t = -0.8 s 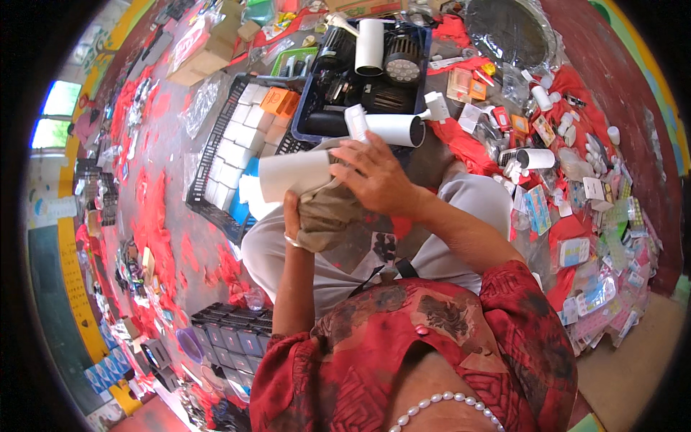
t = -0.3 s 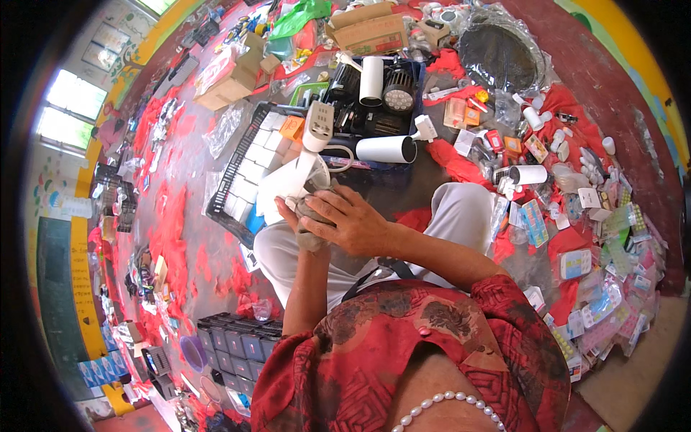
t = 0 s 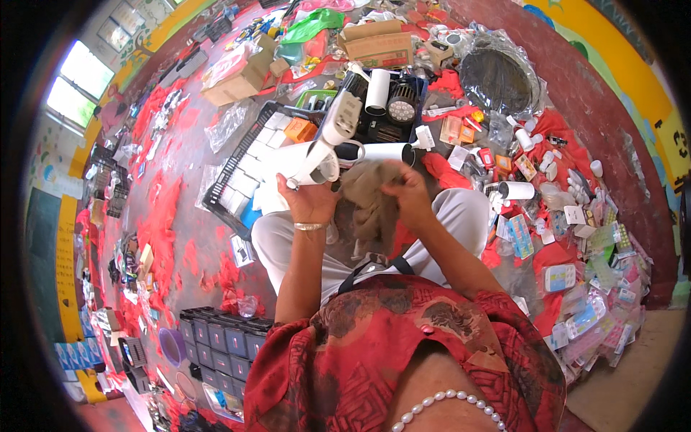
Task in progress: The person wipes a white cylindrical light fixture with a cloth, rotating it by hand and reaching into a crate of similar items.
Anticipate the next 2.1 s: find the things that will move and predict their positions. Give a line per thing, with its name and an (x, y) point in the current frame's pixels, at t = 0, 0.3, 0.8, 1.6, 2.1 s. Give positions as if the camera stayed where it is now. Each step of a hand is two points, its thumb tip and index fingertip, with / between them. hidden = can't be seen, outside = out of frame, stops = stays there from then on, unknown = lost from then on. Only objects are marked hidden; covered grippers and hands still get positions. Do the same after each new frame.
white cylindrical track light: (302, 164) (312, 156) (321, 152) (348, 156) (343, 168)
grey-brown cloth: (370, 200) (399, 178) (412, 136) (418, 140) (363, 165)
left hand: (273, 174)/(305, 149) (281, 166)/(321, 139) (321, 162)/(313, 139) (373, 179)/(352, 142) (364, 172)/(338, 144)
right hand: (382, 188)/(376, 168) (422, 159)/(419, 143) (428, 130)/(431, 109) (355, 138)/(344, 127) (341, 123)/(338, 113)

